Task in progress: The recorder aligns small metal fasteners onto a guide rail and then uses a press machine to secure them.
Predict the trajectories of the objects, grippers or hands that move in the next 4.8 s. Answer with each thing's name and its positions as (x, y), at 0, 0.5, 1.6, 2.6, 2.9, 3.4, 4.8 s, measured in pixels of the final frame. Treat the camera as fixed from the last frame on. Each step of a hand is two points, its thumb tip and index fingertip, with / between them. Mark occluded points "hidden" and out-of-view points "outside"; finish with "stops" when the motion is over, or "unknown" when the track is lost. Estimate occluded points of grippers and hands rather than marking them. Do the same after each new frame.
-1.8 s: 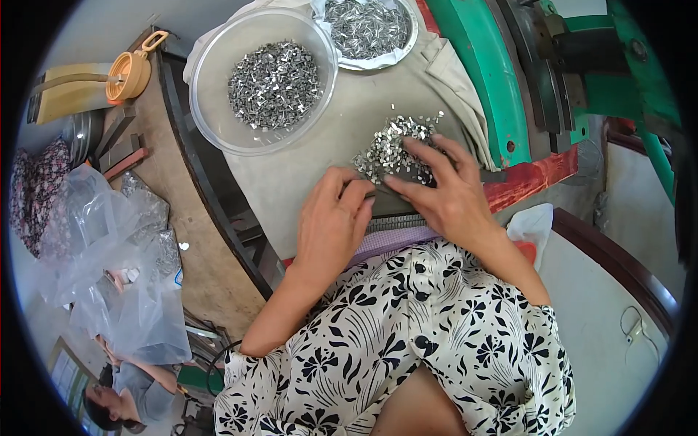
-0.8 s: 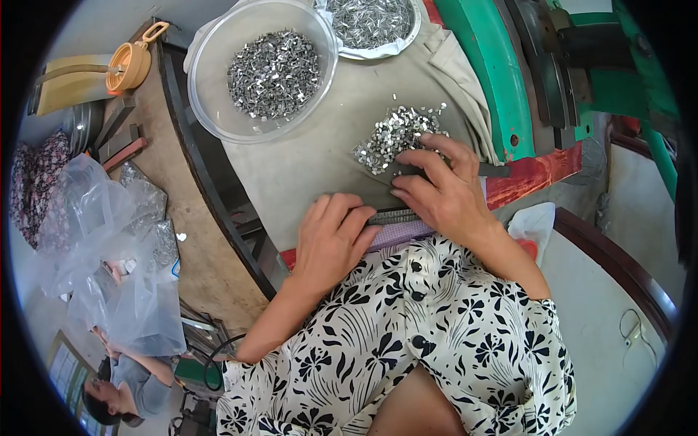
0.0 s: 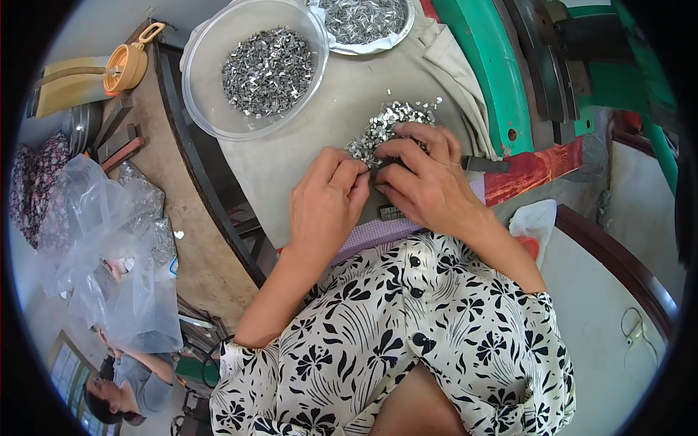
left hand: (362, 177)/(359, 170) (359, 183)/(356, 173) (358, 193)/(355, 185) (374, 226)/(375, 213) (344, 214)/(339, 201) (340, 203)/(335, 197) (398, 224)/(398, 211)
right hand: (388, 189)/(390, 181) (410, 206)/(407, 197) (404, 199)/(405, 193) (401, 175)/(399, 169) (425, 213)/(428, 207) (410, 177)/(407, 169) (427, 207)/(427, 198)

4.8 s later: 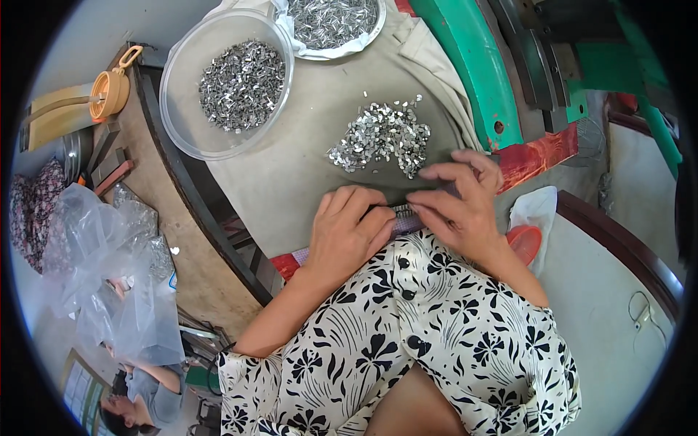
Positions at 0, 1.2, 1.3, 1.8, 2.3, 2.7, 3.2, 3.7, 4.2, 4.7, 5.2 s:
dark slotted metal guide rail: (401, 209) (383, 212) stops
left hand: (389, 225)/(388, 213) (371, 229)/(369, 217) (369, 228)/(368, 214) (353, 184)/(352, 167) (335, 198)/(333, 188) (361, 193)/(358, 181) (344, 206)/(342, 194) (349, 195)/(347, 187) (359, 231)/(357, 221) (357, 235)/(353, 218) (361, 235)/(360, 222)
right hand: (416, 207)/(415, 199) (400, 222)/(399, 216) (401, 223)/(400, 215) (396, 179)/(382, 169) (386, 184)/(384, 177) (389, 188)/(390, 180) (402, 189)/(393, 186) (395, 194)/(394, 188) (412, 220)/(410, 211) (397, 184)/(387, 179) (409, 185)/(410, 179)

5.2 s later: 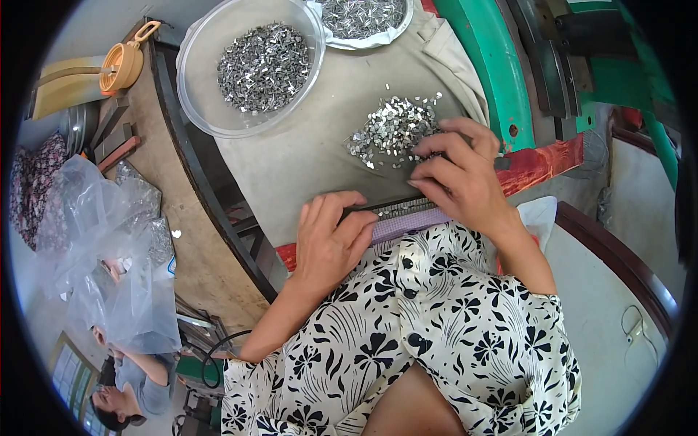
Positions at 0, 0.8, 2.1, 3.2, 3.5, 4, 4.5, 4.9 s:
left hand: (370, 230)/(370, 216) (369, 226)/(365, 206) (370, 206)/(367, 191) (384, 181)/(382, 172) (384, 184)/(383, 174) (379, 216)/(381, 204) (412, 215)/(412, 206) (385, 222)/(381, 203)
right hand: (421, 181)/(423, 175) (404, 171)/(401, 163) (415, 182)/(423, 177) (407, 187)/(406, 180) (421, 219)/(421, 210) (410, 167)/(405, 162) (440, 201)/(444, 194) (424, 212)/(426, 206)

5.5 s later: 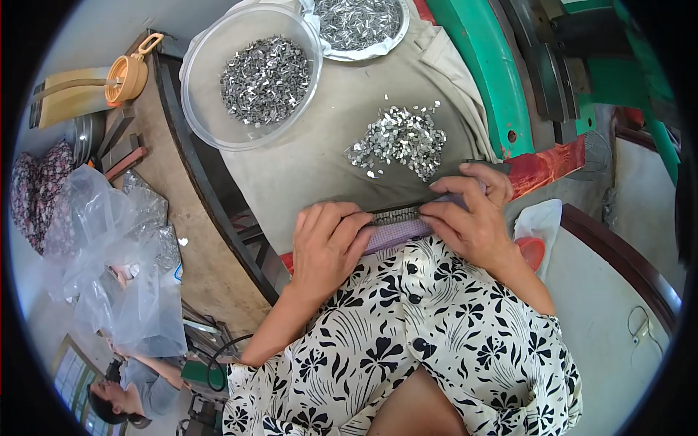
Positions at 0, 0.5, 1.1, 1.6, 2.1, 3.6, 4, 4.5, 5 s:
left hand: (368, 234)/(365, 218) (365, 235)/(358, 218) (367, 234)/(367, 212) (365, 225)/(364, 211) (368, 224)/(365, 204) (374, 223)/(371, 201) (358, 228)/(352, 207) (351, 223)/(347, 210) (343, 74)/(335, 46)
right hand: (429, 221)/(431, 211) (415, 231)/(414, 216) (428, 224)/(428, 205) (398, 219)/(393, 214) (389, 186)/(388, 176) (395, 161)/(399, 151) (341, 30)/(342, 27) (329, 20)/(328, 19) (363, 16)/(363, 17)

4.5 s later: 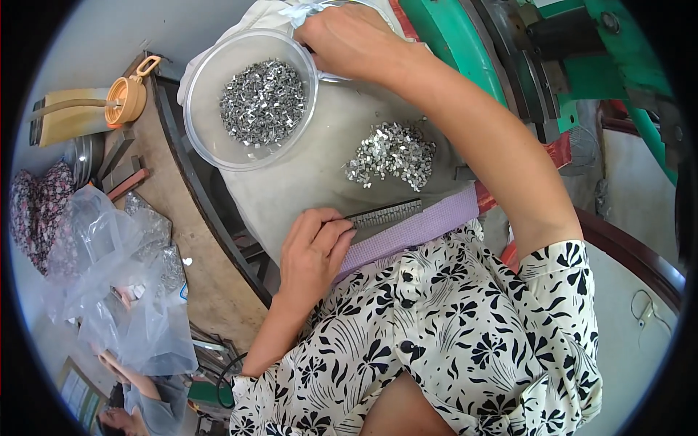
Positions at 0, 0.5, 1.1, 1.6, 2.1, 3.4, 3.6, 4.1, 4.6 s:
dark slotted metal guide rail: (384, 214) (384, 214) (384, 214) (384, 214) (384, 214) (368, 222) stops
small bunch of thin metal pins: hidden (355, 37) (358, 34) (354, 22) (376, 23) (351, 214) (345, 218) (338, 223) (343, 220)
left hand: (350, 236)/(344, 224) (336, 97)/(327, 71) (344, 36)/(344, 31) (355, 33)/(354, 34) (349, 59)/(346, 43) (347, 240)/(337, 223) (347, 240)/(338, 225) stops
right hand: (317, 42)/(317, 41) (351, 39)/(350, 39) (358, 25)/(347, 34) (361, 21)/(349, 29) (371, 19)/(376, 27) (358, 214)/(361, 205) (351, 220)/(354, 211) stops

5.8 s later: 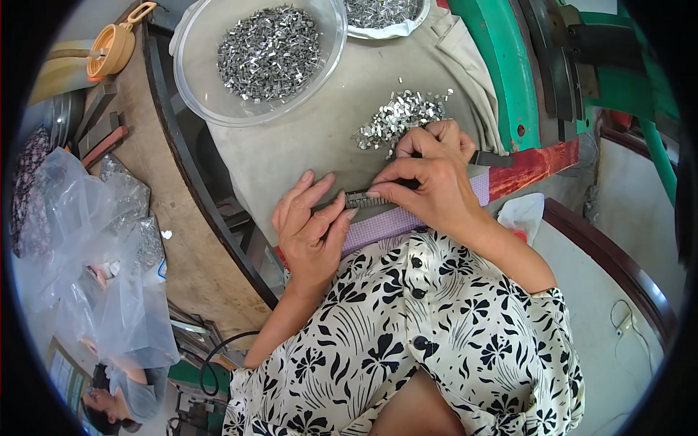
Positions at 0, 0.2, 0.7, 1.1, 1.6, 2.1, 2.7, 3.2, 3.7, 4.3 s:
small bunch of thin metal pins: (370, 192) (381, 190) (386, 187) (390, 188) (386, 188) (402, 186) (398, 183) (411, 183) (422, 180) (405, 181)
right hand: (376, 196)/(382, 181) (387, 197)/(390, 183) (394, 192)/(398, 181) (395, 195)/(400, 181) (392, 194)/(398, 179) (409, 191)/(415, 178) (405, 189)/(411, 176) (415, 191)/(420, 180) (429, 186)/(431, 176) (413, 186)/(414, 176)

